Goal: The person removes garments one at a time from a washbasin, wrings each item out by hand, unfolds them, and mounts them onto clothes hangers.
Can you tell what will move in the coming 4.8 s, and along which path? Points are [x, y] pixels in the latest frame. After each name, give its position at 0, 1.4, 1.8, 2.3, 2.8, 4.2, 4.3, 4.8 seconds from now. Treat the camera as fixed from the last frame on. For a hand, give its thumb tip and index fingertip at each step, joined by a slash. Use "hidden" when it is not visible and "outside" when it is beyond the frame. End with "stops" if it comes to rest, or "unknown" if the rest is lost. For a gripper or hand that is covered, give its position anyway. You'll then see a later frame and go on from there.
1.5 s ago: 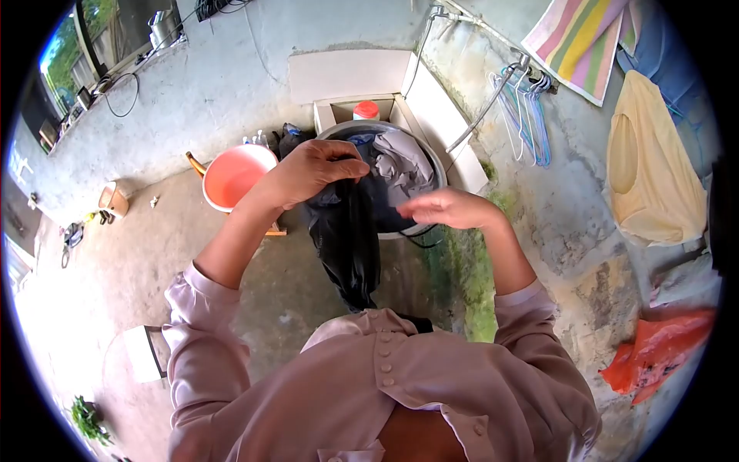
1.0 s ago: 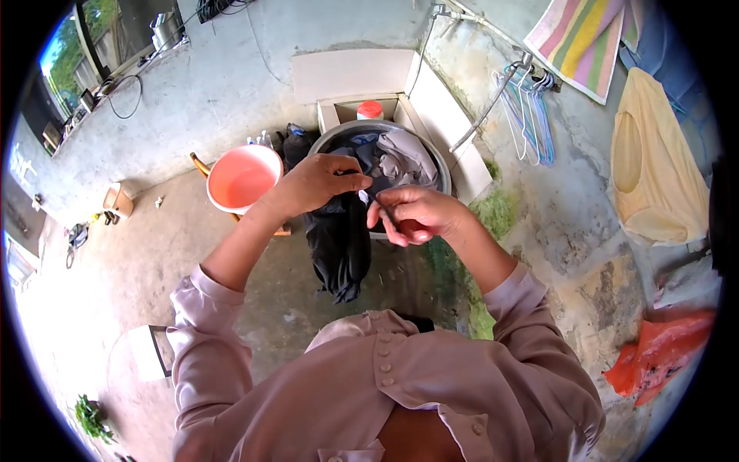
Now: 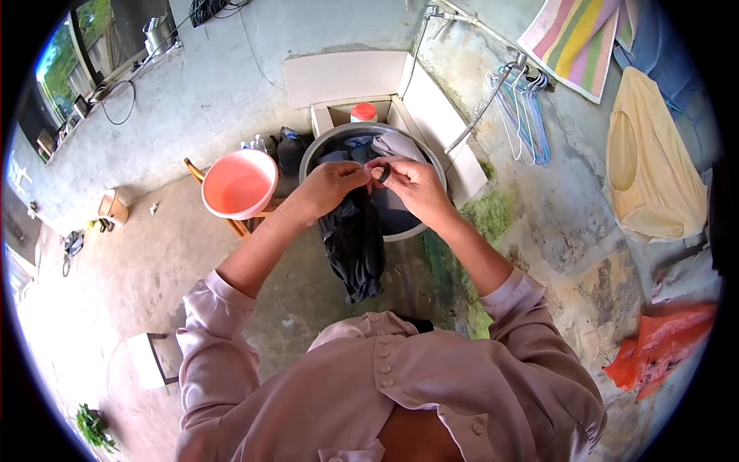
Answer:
black drawstring trousers: [352, 240] [360, 242] [364, 248] [347, 243] [319, 215] [390, 201] [401, 203] [399, 201]
left hand: [369, 173]/[370, 187] [376, 185]/[373, 187] [385, 183]/[373, 192] [368, 173]/[361, 173] [346, 136]/[353, 112] [315, 153]/[318, 150] [333, 158]/[336, 159] [377, 158]/[387, 155]
right hand: [376, 173]/[372, 171] [397, 184]/[396, 179] [424, 152]/[422, 147] [424, 204]/[408, 197] [348, 208]/[341, 190] [488, 181]/[482, 183] [491, 185]/[486, 188] [523, 149]/[522, 153]

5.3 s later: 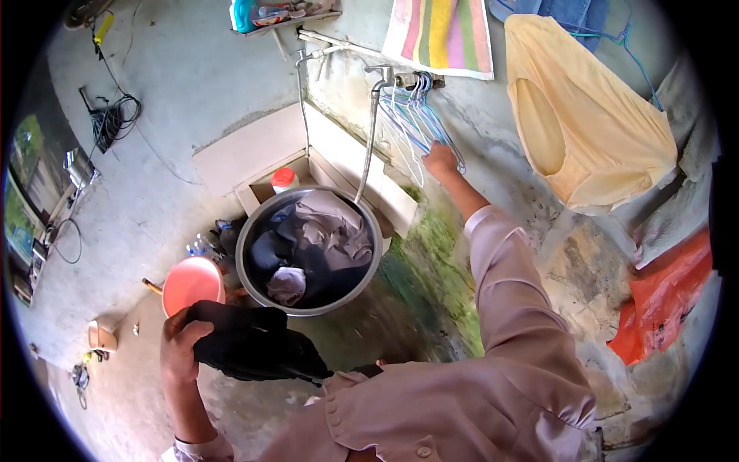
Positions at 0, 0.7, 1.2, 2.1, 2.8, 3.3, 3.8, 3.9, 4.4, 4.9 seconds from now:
black drawstring trousers: [254, 344] [266, 336] [262, 342] [275, 335] [276, 337] [280, 345] stops
left hand: [205, 329]/[213, 311] [218, 325]/[224, 305] [218, 331]/[224, 314] [232, 329]/[236, 304] [236, 328]/[243, 309] [242, 333]/[247, 317] [240, 340]/[243, 319] stops
right hand: [426, 152]/[433, 148] [422, 145]/[426, 148] [426, 149]/[434, 144] [438, 133]/[442, 137] [449, 133]/[450, 136] [448, 137]/[446, 137] [436, 138]/[433, 133] [434, 141]/[433, 137] [434, 132]/[436, 134] [448, 151]/[450, 153]

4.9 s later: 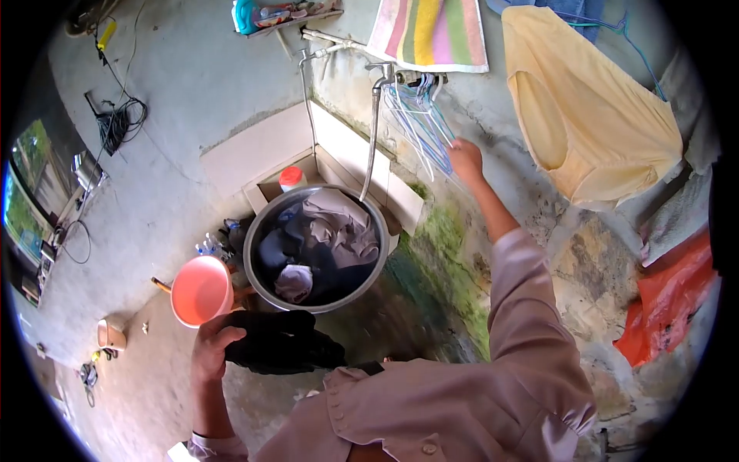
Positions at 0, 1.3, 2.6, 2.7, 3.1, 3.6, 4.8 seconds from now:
black drawstring trousers: [279, 343] [200, 352] [237, 326] [236, 327] [246, 326] [241, 340] [231, 315]
white wire clothes hanger: [430, 115] [224, 292] [239, 284] [238, 287] [237, 292] [234, 275] [203, 240]
left hand: [237, 332]/[245, 317] [159, 326]/[166, 305] [147, 275]/[154, 267] [150, 277]/[157, 270] [161, 275]/[169, 282] [178, 300]/[185, 300] [154, 306]/[150, 318]
right hand: [450, 147]/[453, 150] [281, 318]/[265, 320] [236, 286]/[250, 290] [235, 286]/[249, 289] [236, 292]/[250, 294] [231, 275]/[243, 281] [308, 215]/[313, 207]

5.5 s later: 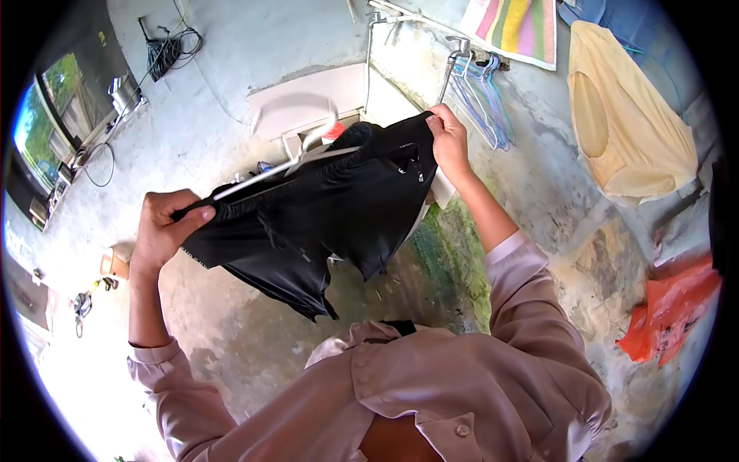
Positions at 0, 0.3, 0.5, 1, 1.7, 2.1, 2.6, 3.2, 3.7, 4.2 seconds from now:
black drawstring trousers: [323, 214] [330, 208] [346, 196] [369, 190] [349, 201] [341, 206] [343, 212] [358, 210] [362, 205] [363, 224]
white wire clothes hanger: [293, 162] [291, 157] [297, 159] [311, 174] [314, 104] [313, 100] [323, 112] [312, 121] [324, 115] [409, 110]
left hand: [209, 210]/[197, 216] [200, 204]/[188, 212] [203, 200]/[189, 207] [211, 208]/[189, 211] [217, 168]/[191, 193] [221, 162]/[205, 191] [229, 177]/[213, 199] [224, 178]/[212, 191] [233, 169]/[222, 182] [301, 138]/[300, 131]
right hand: [430, 117]/[426, 116] [429, 106]/[428, 104] [447, 87]/[445, 86] [459, 85]/[457, 83] [442, 111]/[435, 108] [450, 131]/[460, 130] [447, 138]/[452, 131] [464, 153]/[455, 144] [480, 126]/[475, 114] [405, 93]/[410, 107]

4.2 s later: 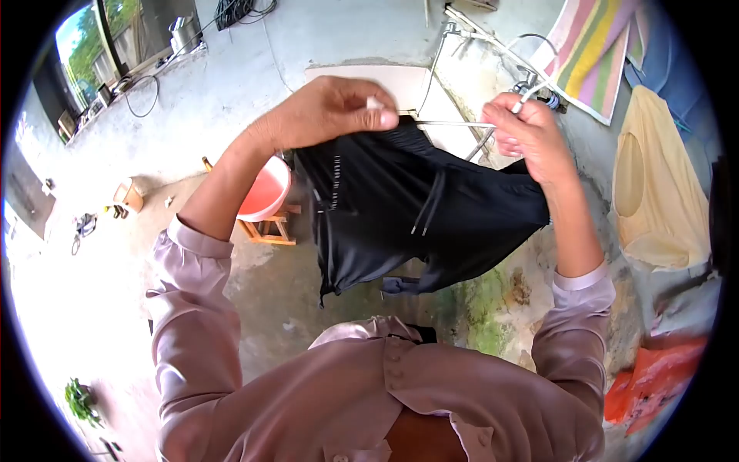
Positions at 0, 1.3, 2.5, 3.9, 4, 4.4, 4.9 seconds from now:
black drawstring trousers: [421, 214] [594, 216] [623, 209] [582, 217] [585, 217] [592, 233] [590, 236]
white wire clothes hanger: [491, 124] [685, 108] [693, 135] hidden hidden hidden hidden
left hand: [391, 117]/[386, 111] [459, 235]/[452, 231] [453, 239]/[445, 235] [416, 246]/[415, 244] [407, 270]/[407, 259] [403, 275]/[396, 274] [375, 294]/[374, 289]
right hand: [490, 107]/[489, 121] [693, 105]/[687, 106] [698, 138]/[703, 147] [449, 271]/[439, 268] [433, 281]/[426, 276] [421, 303]/[423, 297] [433, 317]/[429, 315]

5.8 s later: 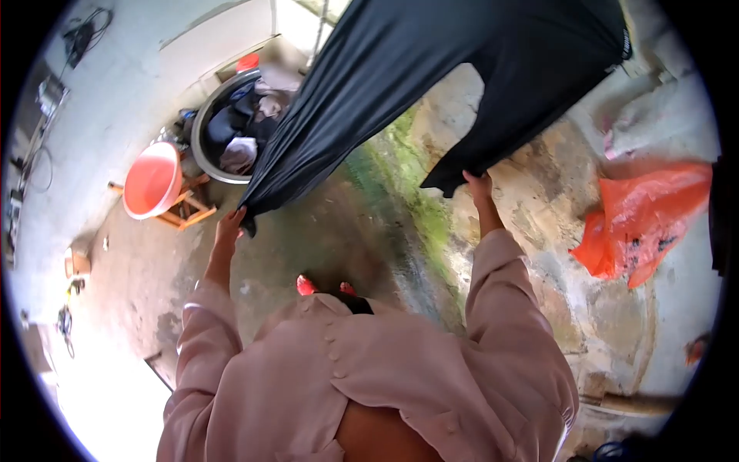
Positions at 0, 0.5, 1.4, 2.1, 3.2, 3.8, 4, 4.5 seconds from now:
black drawstring trousers: [473, 52] [463, 46] [486, 99] [502, 83] [475, 64] stops
gray-mauve garment: [275, 92] [275, 92] [275, 92] [275, 92] [275, 92] [282, 94] [277, 93] [246, 61]
left hand: [242, 205]/[245, 217] [254, 207]/[251, 218] [351, 188]/[344, 187] [353, 213]/[346, 209] [240, 264]/[241, 267] [247, 234]/[250, 237] [244, 212]/[248, 216] [268, 123]/[261, 120]
right hand: [462, 171]/[471, 167] [417, 217]/[414, 209] [399, 230]/[401, 223] [411, 223]/[406, 222] [305, 156]/[306, 137] [304, 145]/[303, 133] [295, 133]/[300, 126] [261, 61]/[266, 61]

